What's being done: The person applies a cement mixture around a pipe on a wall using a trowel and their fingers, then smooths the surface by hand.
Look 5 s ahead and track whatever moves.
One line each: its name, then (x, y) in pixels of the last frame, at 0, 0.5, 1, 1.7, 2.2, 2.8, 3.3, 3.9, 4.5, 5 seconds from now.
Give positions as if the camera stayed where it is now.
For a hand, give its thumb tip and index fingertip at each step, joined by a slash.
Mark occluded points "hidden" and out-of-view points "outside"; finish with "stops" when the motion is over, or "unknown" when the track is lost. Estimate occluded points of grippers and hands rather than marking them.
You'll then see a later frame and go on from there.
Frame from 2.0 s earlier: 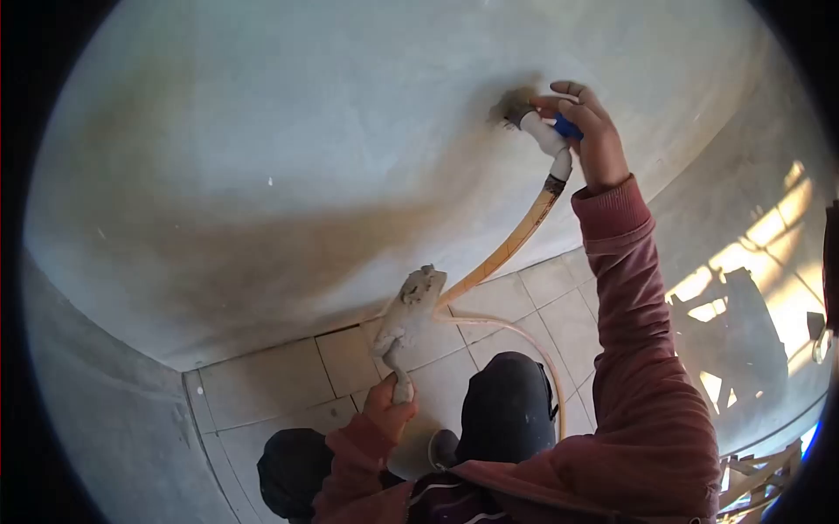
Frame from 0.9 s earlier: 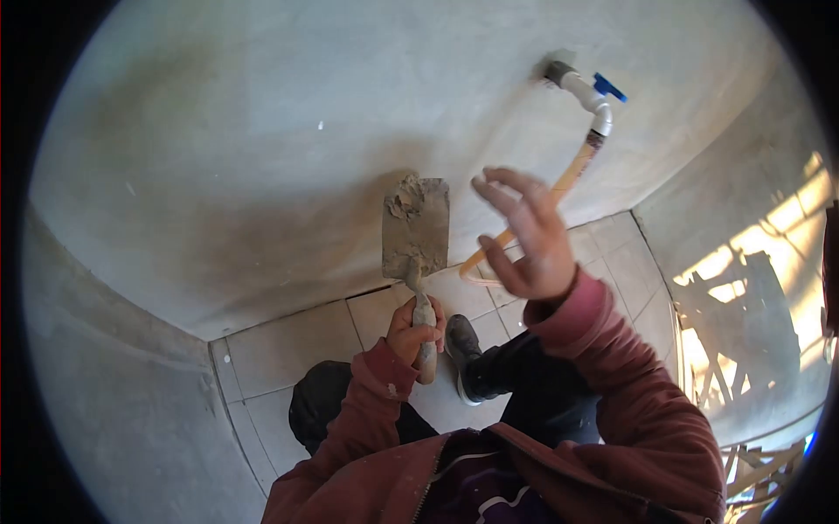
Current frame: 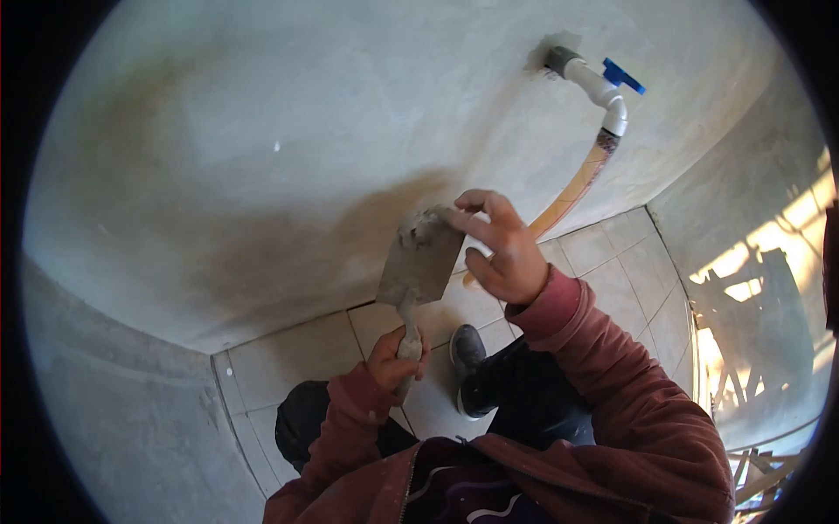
metal trowel: (417, 274) (417, 274) (408, 282) (406, 283) (411, 286) (415, 288) (421, 288) (424, 290) (428, 292) (440, 298)
left hand: (419, 368)/(424, 348) (420, 371)/(427, 349) (414, 377)/(421, 357) (412, 375)/(418, 357) (414, 377)/(418, 358) (414, 378)/(418, 361) (416, 377)/(421, 361) (415, 381)/(420, 365) (416, 380)/(420, 364) (423, 384)/(428, 371)
right hand: (475, 250)/(450, 211) (470, 260)/(453, 231) (509, 138)/(555, 84) (505, 142)/(556, 86) (505, 138)/(549, 83) (509, 124)/(554, 83) (482, 142)/(524, 77) (505, 135)/(541, 79) (501, 135)/(552, 82) (514, 135)/(567, 88)

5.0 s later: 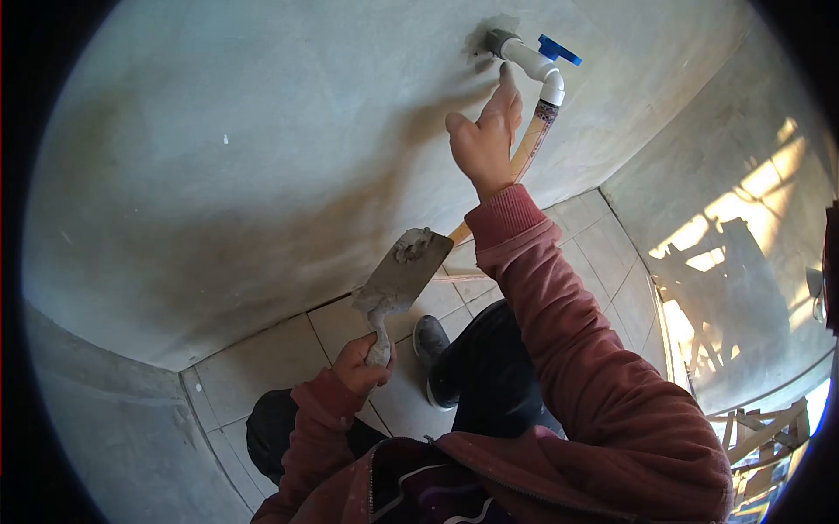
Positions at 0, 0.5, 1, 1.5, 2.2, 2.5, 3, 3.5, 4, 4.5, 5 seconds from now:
metal trowel: (395, 284) (392, 288) (397, 294) (402, 291) (403, 295) (407, 300) (405, 301) (414, 300) (413, 305) (418, 312) (411, 314)
right hand: (456, 116)/(507, 68) (417, 115)/(468, 53) (415, 110)/(471, 41) (453, 120)/(496, 61) (447, 104)/(489, 54) (442, 107)/(475, 66) (453, 80)/(475, 54) (447, 122)/(498, 74) (443, 114)/(491, 63) (444, 110)/(492, 60) (441, 107)/(499, 63)

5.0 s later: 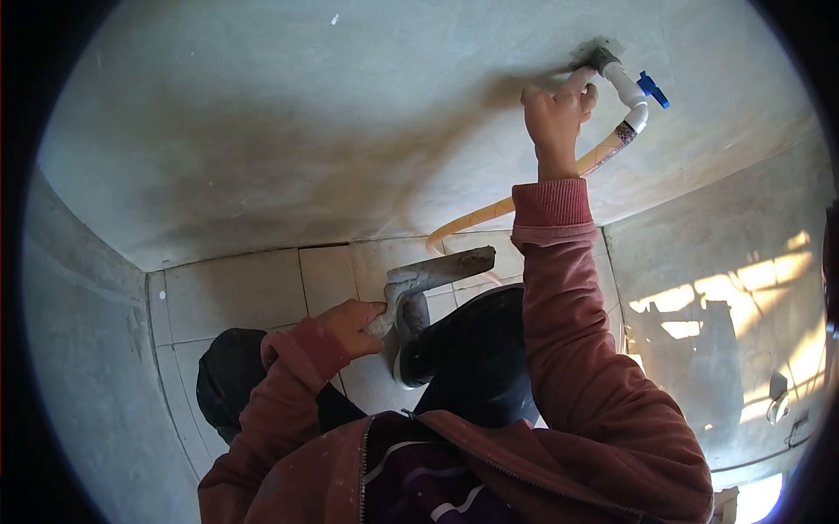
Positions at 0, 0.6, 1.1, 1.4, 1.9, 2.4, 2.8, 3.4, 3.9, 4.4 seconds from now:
metal trowel: (425, 275) (424, 274) (422, 275) (420, 276) (421, 277) (419, 274) (415, 270) (419, 270) (405, 266) (400, 267)
left hand: (380, 346)/(382, 325) (379, 344)/(382, 322) (377, 344)/(381, 320) (379, 343)/(379, 319) (378, 343)/(380, 322) (374, 339)/(373, 323) (372, 335)/(371, 326) (378, 332)/(381, 322) (369, 333)/(370, 323) (362, 333)/(365, 322)
right hand: (528, 92)/(591, 77) (523, 103)/(588, 82) (540, 91)/(596, 76) (546, 86)/(608, 79) (498, 85)/(571, 53) (502, 76)/(575, 49) (515, 42)/(590, 25) (514, 57)/(573, 64) (451, 137)/(508, 97) (617, 40)/(666, 81)

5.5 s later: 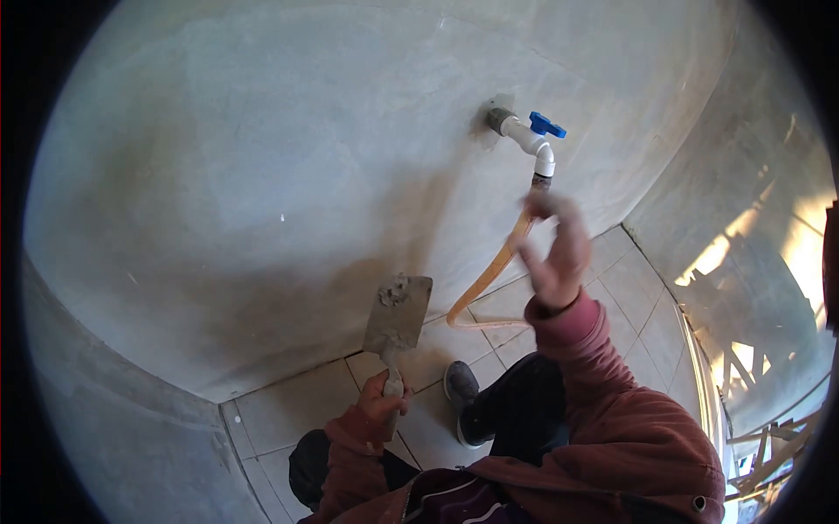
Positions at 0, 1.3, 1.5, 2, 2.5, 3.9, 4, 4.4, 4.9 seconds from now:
metal trowel: (395, 326) (376, 320) (377, 320) (365, 318) (388, 321) (400, 327) (400, 328) (404, 331) (409, 334)
right hand: (508, 235)/(535, 202) (421, 296)/(379, 271) (420, 299)/(376, 273) (439, 257)/(438, 211) (449, 192)/(489, 139) (461, 200)/(489, 145) (462, 191)/(495, 140) (462, 187)/(497, 133) (431, 179)/(480, 132)

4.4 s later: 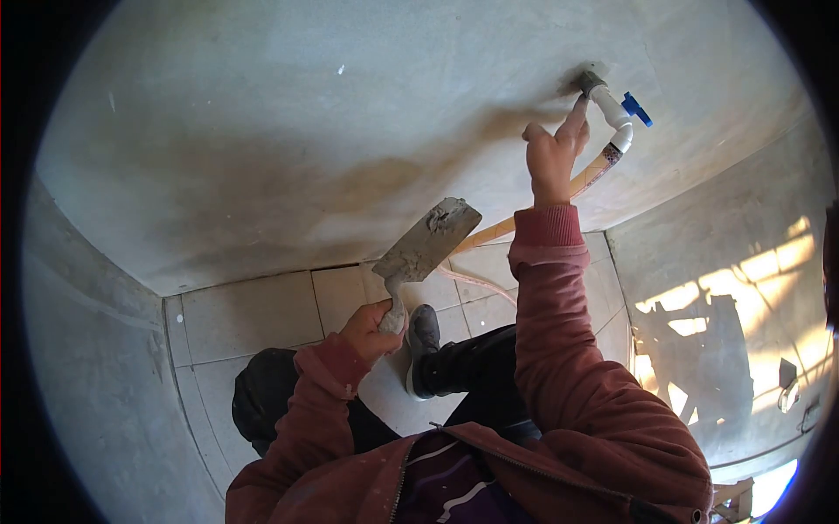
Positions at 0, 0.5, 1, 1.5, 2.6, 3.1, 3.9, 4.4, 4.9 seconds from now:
metal trowel: (416, 254) (418, 259) (417, 259) (416, 260) (417, 266) (395, 246) (397, 247) (400, 243) (406, 247)
right hand: (532, 128)/(585, 96) (514, 105)/(571, 87) (524, 113)/(579, 94) (515, 126)/(574, 97) (520, 111)/(580, 92) (494, 233)/(473, 183) (470, 243)/(442, 192) (476, 234)/(465, 199) (535, 118)/(587, 81)

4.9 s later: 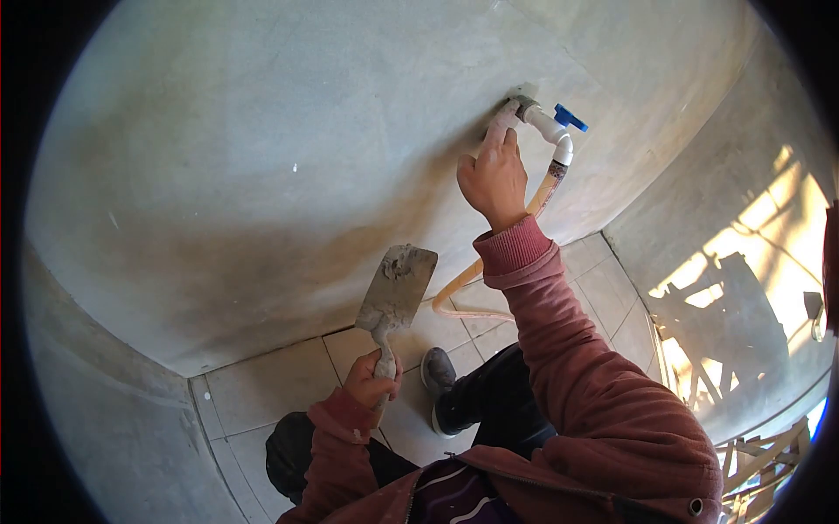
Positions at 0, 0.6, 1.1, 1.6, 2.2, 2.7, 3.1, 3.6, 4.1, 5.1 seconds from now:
right hand: (476, 158)/(514, 107) (482, 171)/(507, 116) (481, 147)/(523, 97) (477, 140)/(514, 102) (478, 131)/(518, 93) (458, 156)/(501, 106) (468, 183)/(506, 130) (479, 178)/(514, 127) (483, 134)/(529, 96) (478, 150)/(509, 124)

